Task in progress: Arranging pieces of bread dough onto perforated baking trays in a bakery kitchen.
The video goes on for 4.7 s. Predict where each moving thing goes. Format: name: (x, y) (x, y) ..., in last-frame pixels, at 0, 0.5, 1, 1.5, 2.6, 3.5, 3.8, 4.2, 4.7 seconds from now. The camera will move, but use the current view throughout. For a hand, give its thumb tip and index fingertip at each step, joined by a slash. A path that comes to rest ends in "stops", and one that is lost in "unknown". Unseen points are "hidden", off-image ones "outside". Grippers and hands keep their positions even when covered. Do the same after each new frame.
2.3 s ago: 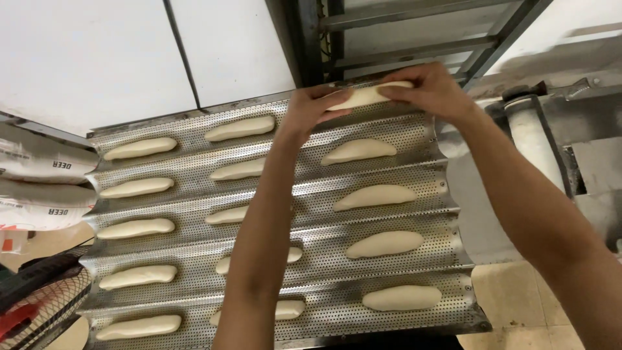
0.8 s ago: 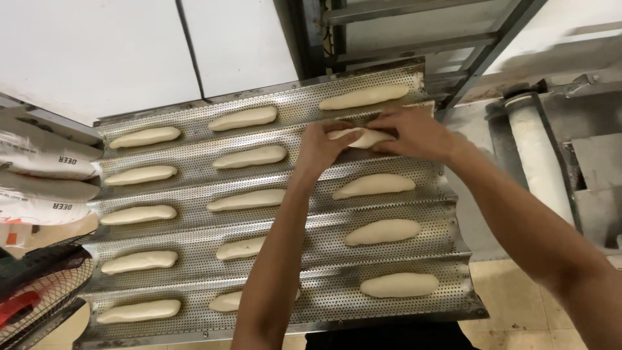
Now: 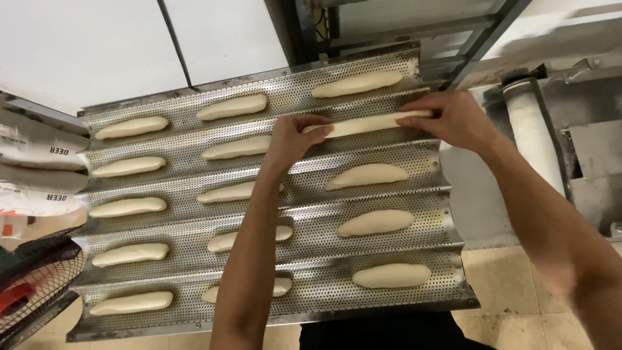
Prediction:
bread dough piece: (367, 175) (367, 175) (358, 174) (373, 160) stops
bread dough piece: (375, 223) (375, 223) (375, 223) (375, 223) (368, 221) (385, 208) (383, 210) (387, 213) (376, 218)
bread dough piece: (392, 275) (392, 275) (392, 275) (392, 275) (392, 275) (392, 275) (392, 275) (392, 275) (376, 257)
left hand: (330, 129)/(329, 121) (328, 132)/(327, 121) (346, 154)/(356, 157) (360, 155)/(362, 147) (350, 199)/(350, 192) (352, 206)/(352, 198) (337, 215)/(334, 207) (342, 219)/(341, 213) (361, 241)/(361, 229)
right hand: (405, 123)/(404, 109) (402, 134)/(397, 116) (358, 183)/(348, 168) (398, 165)/(389, 146) (362, 228)/(350, 214) (430, 200)/(422, 184) (436, 204)/(432, 190) (433, 211)/(429, 197) (377, 256)/(371, 238)

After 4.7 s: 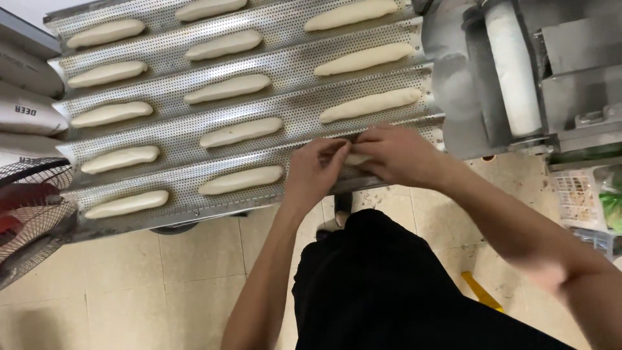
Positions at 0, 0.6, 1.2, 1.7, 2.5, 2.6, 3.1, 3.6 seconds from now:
bread dough piece: (362, 157) (362, 147) (362, 146) (364, 147) (389, 145) (389, 145) (389, 145) hidden
left hand: (347, 148)/(346, 139) (358, 152)/(353, 138) (320, 156)/(321, 144) (321, 164)/(314, 154) (322, 169)/(322, 160) (303, 181)/(304, 171) (95, 326)/(118, 304) outside
right hand: (363, 165)/(357, 150) (383, 164)/(372, 141) (409, 140)/(402, 128) (413, 145)/(413, 131) (427, 146)/(425, 134) (417, 140)/(415, 130) (161, 188)/(153, 181) (130, 331)/(132, 333)

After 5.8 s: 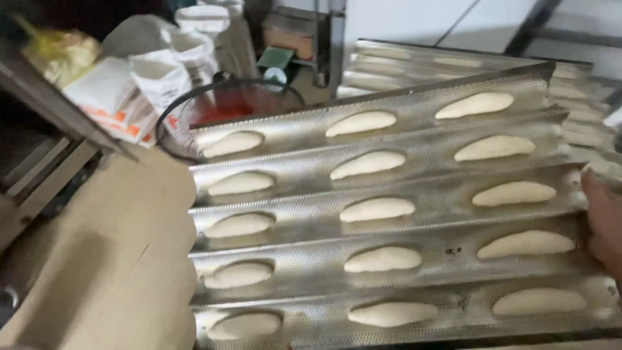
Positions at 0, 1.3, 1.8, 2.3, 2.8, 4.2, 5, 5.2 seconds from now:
perforated metal baking tray: (389, 214) (466, 106) stops
bread dough piece: (233, 144) (233, 144) (362, 64) (384, 64) (381, 42) (385, 30) stops
bread dough piece: (240, 183) (240, 183) (240, 183) (240, 183) (240, 183) (366, 90) (382, 56) (381, 66)
left hand: (272, 333)/(279, 330) (351, 105)/(357, 120) (351, 41)/(350, 48) (386, 54)/(379, 60) (373, 35)/(369, 43) (364, 54)/(363, 58) (377, 49)/(377, 54) (362, 64)/(362, 68)
right hand: (582, 191)/(580, 182) (558, 36)/(550, 38) (362, 51)/(360, 46) (387, 59)/(385, 52) (392, 39)/(391, 41) (364, 77)/(358, 73) (392, 58)/(389, 56) (403, 74)/(402, 72)

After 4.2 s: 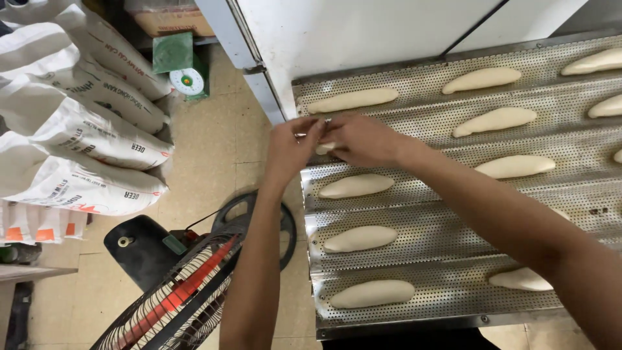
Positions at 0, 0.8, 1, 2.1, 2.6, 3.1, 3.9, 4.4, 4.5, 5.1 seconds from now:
bread dough piece: (332, 147) (351, 131) (351, 138) (353, 154) stops
bread dough piece: (357, 186) (357, 186) (357, 186) (331, 195) (349, 184) (361, 191) (364, 198) stops
bread dough piece: (361, 238) (361, 238) (361, 238) (361, 238) (361, 238) (361, 238) (361, 238) (344, 234) (355, 231) (373, 214)
left hand: (321, 123)/(319, 119) (341, 124)/(340, 117) (322, 138)/(322, 132) (324, 177)/(322, 171) (347, 179)/(344, 168) (326, 186)/(326, 178) (317, 195)/(314, 184) (328, 209)/(334, 209) (336, 202)/(350, 210) (357, 207)/(353, 192)
right hand: (331, 156)/(320, 148) (367, 132)/(358, 116) (383, 137)/(378, 126) (333, 201)/(319, 186) (371, 195)/(362, 173) (397, 183)/(389, 169) (406, 181)/(401, 167) (338, 242)/(326, 222) (348, 241)/(341, 216) (396, 209)/(387, 190)

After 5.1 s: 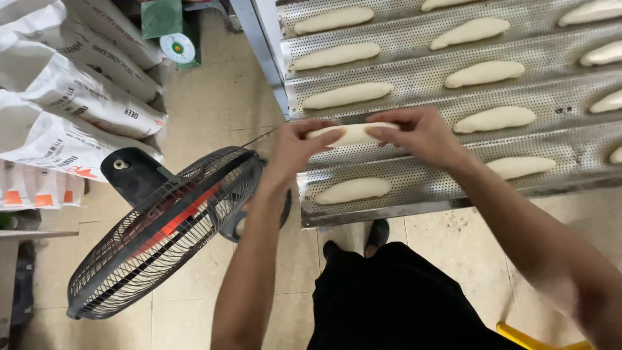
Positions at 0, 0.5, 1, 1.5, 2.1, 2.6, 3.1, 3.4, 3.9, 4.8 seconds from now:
bread dough piece: (353, 134) (349, 135) (351, 139) (371, 126) stops
bread dough piece: (353, 190) (353, 190) (353, 190) (321, 189) (341, 178) (353, 170) (351, 176) (359, 178) (393, 174) (393, 174)
bread dough piece: (447, 3) (447, 3) (447, 3) (447, 3) (447, 3) (447, 3) (447, 3) (447, 3) (447, 3) outside
left hand: (339, 135)/(336, 125) (299, 140)/(299, 135) (316, 146)/(312, 132) (315, 162)/(312, 153) (345, 180)/(340, 168) (321, 174)/(321, 165) (315, 182)/(310, 173) (319, 187)/(317, 179) (401, 63)/(392, 64) outside
right hand: (376, 134)/(367, 120) (400, 132)/(396, 126) (396, 141)/(398, 134) (330, 196)/(322, 179) (359, 187)/(348, 167) (383, 167)/(380, 156) (402, 173)/(401, 162) (407, 176)/(404, 165) (445, 29)/(439, 18) outside

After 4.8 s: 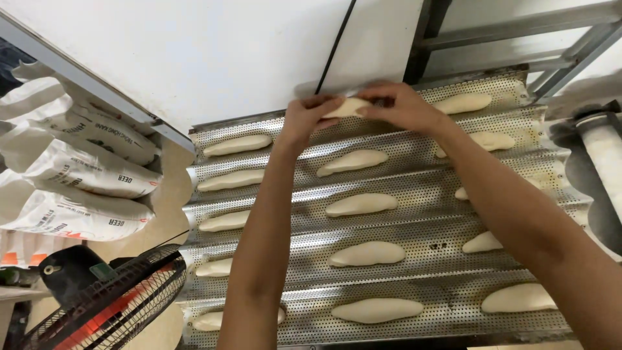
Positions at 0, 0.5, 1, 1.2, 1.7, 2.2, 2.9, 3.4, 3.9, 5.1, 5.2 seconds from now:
bread dough piece: (348, 107) (350, 121) (341, 122) stops
bread dough piece: (353, 161) (353, 161) (353, 161) (330, 164) (343, 152) (349, 155) (336, 162) stops
bread dough piece: (362, 204) (362, 204) (362, 204) (362, 204) (362, 204) (362, 204) (362, 204) (342, 200) (345, 180) (351, 199) (352, 198)
left hand: (339, 105)/(338, 106) (323, 121)/(321, 119) (313, 127)/(308, 122) (324, 144)/(324, 140) (346, 156)/(340, 148) (324, 152)/(325, 149) (309, 161)/(305, 157) (332, 174)/(342, 190) (340, 183)/(339, 165) (314, 209)/(318, 201) (315, 211)/(318, 202)
right hand: (359, 120)/(354, 101) (379, 119)/(378, 108) (349, 148)/(346, 135) (333, 174)/(324, 164) (360, 164)/(355, 142) (380, 154)/(379, 144) (361, 177)/(358, 166) (340, 209)/(335, 191) (365, 190)/(357, 174) (392, 200)/(389, 190) (392, 201)/(390, 192)

